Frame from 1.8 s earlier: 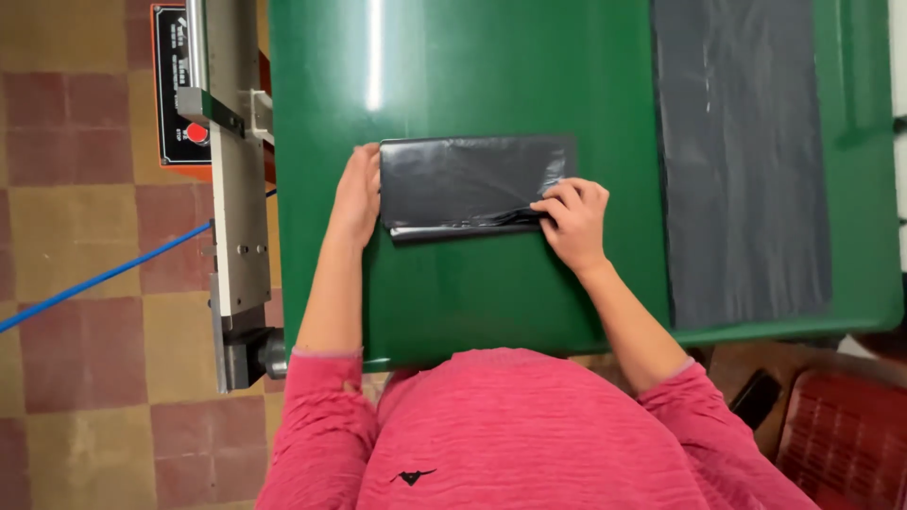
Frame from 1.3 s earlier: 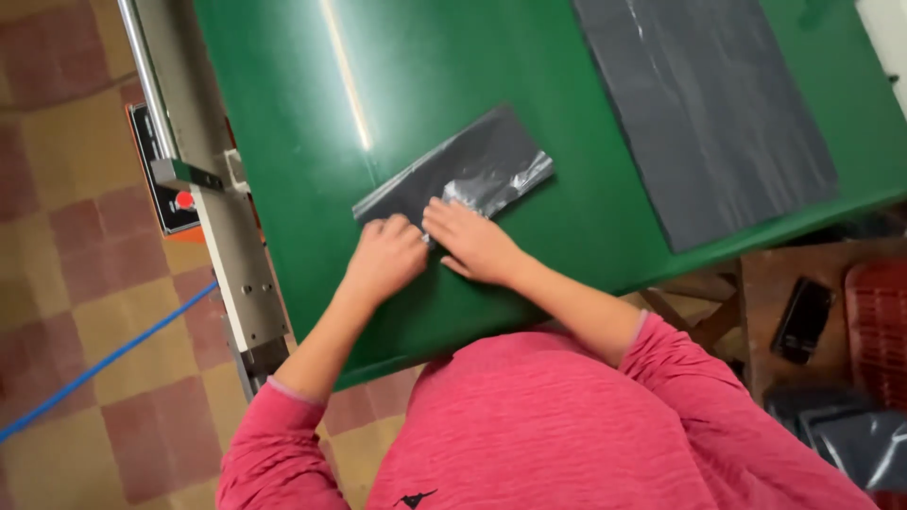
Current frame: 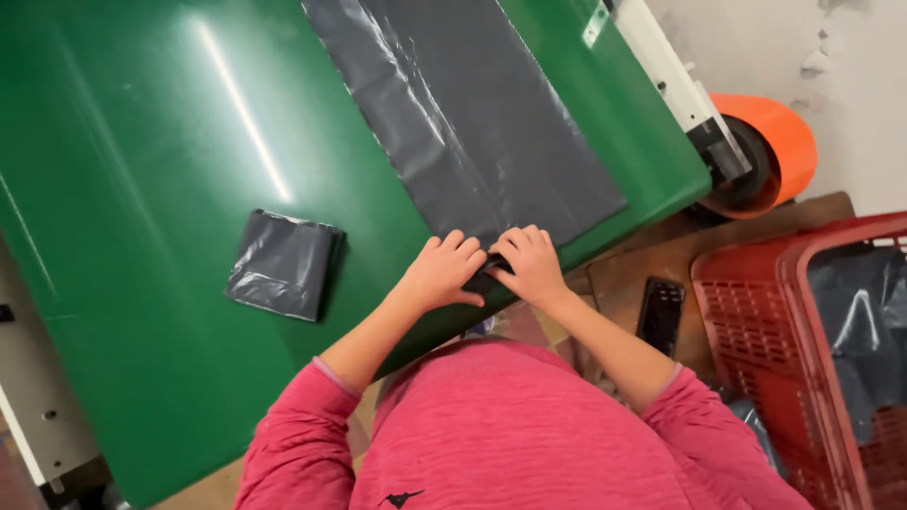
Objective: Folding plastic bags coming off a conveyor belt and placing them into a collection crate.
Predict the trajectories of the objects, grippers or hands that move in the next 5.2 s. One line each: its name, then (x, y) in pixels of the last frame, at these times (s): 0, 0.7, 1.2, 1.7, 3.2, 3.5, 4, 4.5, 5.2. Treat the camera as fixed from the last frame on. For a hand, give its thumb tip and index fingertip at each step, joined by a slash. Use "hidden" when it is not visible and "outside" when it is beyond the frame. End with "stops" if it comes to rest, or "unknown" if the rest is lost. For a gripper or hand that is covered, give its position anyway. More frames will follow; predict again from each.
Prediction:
dark gray plastic bag: (285, 265) (285, 265) (285, 265) (285, 265) (285, 265) (310, 275) (349, 308) (490, 307) hidden
dark gray plastic bag: (461, 113) (447, 108) (424, 87) (408, 110) (510, 196) (306, 231) (308, 300) (519, 307) (704, 269)
left hand: (477, 299)/(474, 262) (394, 155)/(391, 149) (330, 28)/(314, 32) (276, 92)/(334, 91) (479, 175)/(462, 170) (259, 227)/(232, 219) (288, 288)/(263, 281) (406, 322)/(394, 288) (333, 385)/(307, 356)
right hand: (489, 277)/(493, 249) (570, 92)/(568, 84) outside (469, 98)/(463, 88) (521, 213)/(527, 205) (323, 247)/(335, 217) (315, 308)/(341, 259) (562, 325)/(573, 310) (711, 310)/(719, 318)

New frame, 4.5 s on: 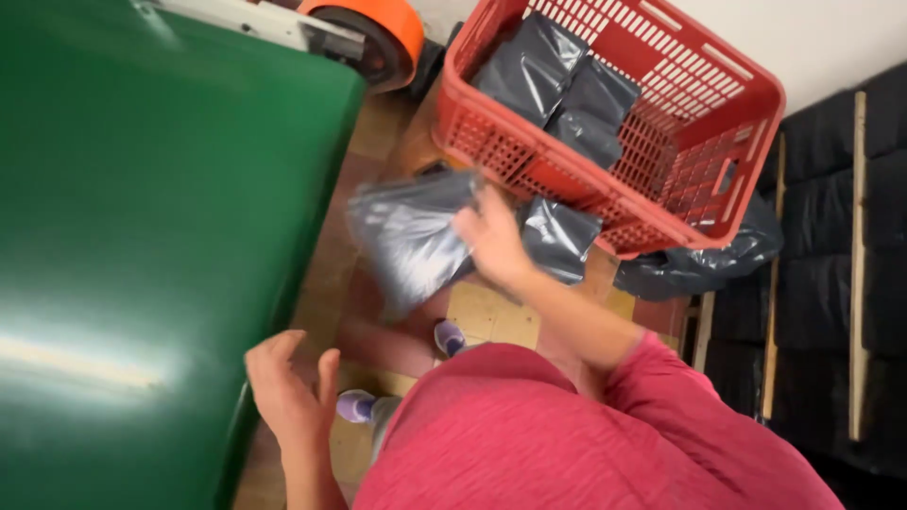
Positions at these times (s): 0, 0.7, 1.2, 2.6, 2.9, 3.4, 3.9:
dark gray plastic bag: (418, 234) (522, 56) hidden hidden hidden hidden hidden
dark gray plastic bag: hidden outside outside (63, 494) (67, 505) (110, 498) (203, 421)
left hand: (340, 347)/(301, 337) (353, 426)/(310, 433) outside outside outside outside outside
right hand: (461, 215)/(459, 193) (554, 85)/(565, 85) (285, 499)/outside outside outside (134, 479)/(107, 495) outside

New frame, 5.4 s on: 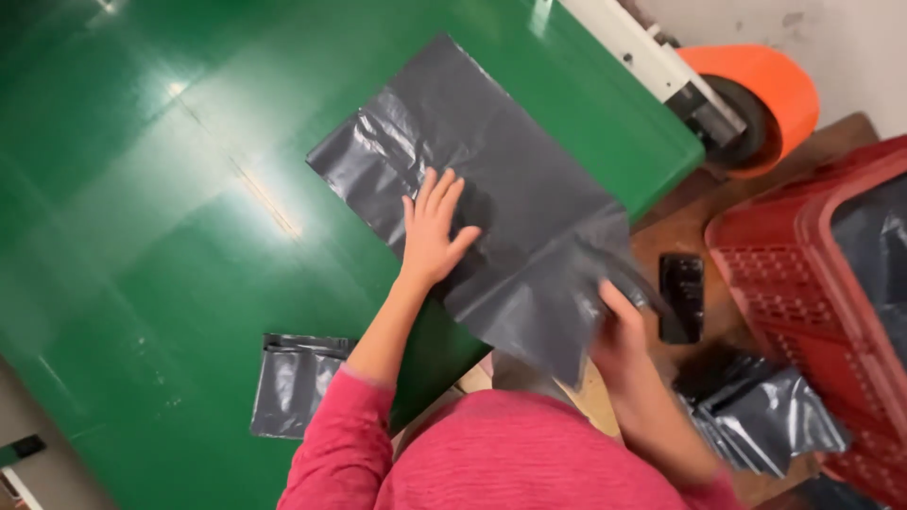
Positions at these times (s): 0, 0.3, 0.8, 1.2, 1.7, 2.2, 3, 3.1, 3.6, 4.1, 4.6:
dark gray plastic bag: (296, 385) (296, 385) (296, 385) (296, 385) (296, 385) (296, 385) (331, 335) (333, 323) (311, 354) (805, 270) hidden
dark gray plastic bag: (489, 205) (433, 137) (428, 135) (429, 166) (449, 214) (495, 226) (217, 434) (220, 423) (284, 428) (844, 305) (906, 367)
left hand: (470, 228)/(451, 182) (342, 167)/(371, 158) (352, 158)/(335, 156) (323, 195)/(377, 168) (440, 298)/(417, 276) (441, 197)/(451, 229) (203, 427)/(173, 429) (209, 405)/(177, 406) (275, 387)/(252, 382) (408, 422)/(393, 414) (394, 453)/(384, 451)
right hand: (602, 284)/(580, 266) (442, 81)/(424, 68) (423, 56)/(401, 25) (436, 102)/(425, 89) (511, 234)/(491, 218) (530, 258)/(515, 246) (272, 416)/(267, 370) (260, 405)/(256, 368) (290, 405)/(275, 350) (862, 333)/(897, 321) (828, 339)/(863, 331)

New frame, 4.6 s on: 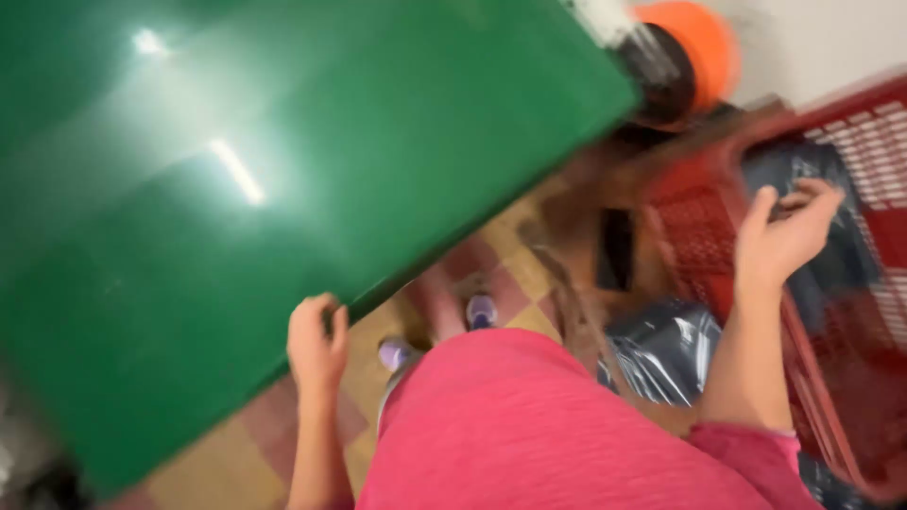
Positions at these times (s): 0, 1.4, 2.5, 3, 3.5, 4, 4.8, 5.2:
dark gray plastic bag: hidden (487, 67) (421, 81) (398, 76) (415, 86) (436, 118) (464, 141) (471, 117)
left hand: (340, 307)/(330, 302) (406, 261)/(411, 231) (319, 31)/(305, 36) (334, 43)/(333, 46) (324, 105)/(302, 87) (417, 169)/(407, 169) (389, 154)/(379, 167) (218, 439)/(226, 445)
right hand: (749, 203)/(777, 192) (544, 165)/(547, 166) outside outside (479, 95)/(473, 84) (430, 190)/(414, 170) (495, 156)/(493, 155) (431, 323)/(427, 313)

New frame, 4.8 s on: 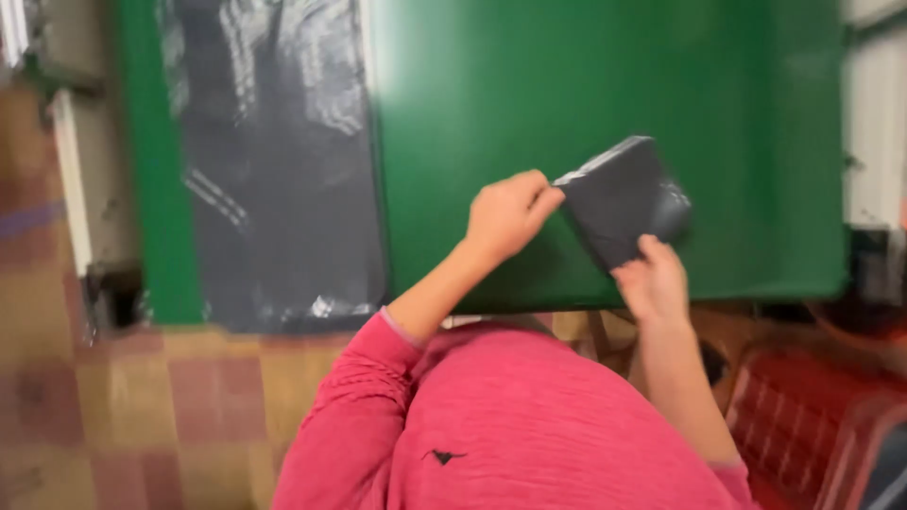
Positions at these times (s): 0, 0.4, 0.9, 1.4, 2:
dark gray plastic bag: (624, 203) (646, 183) stops
dark gray plastic bag: (276, 156) (276, 156) (306, 207) (300, 83) (313, 102)
left hand: (555, 191)/(537, 196) (267, 339)/(269, 344) (270, 292)/(274, 291) (199, 64)/(218, 58) (276, 92)/(269, 74)
right hand: (647, 234)/(645, 231) (493, 353)/(493, 339) (439, 300)/(439, 292) (450, 56)/(436, 68) (392, 62)/(395, 37)

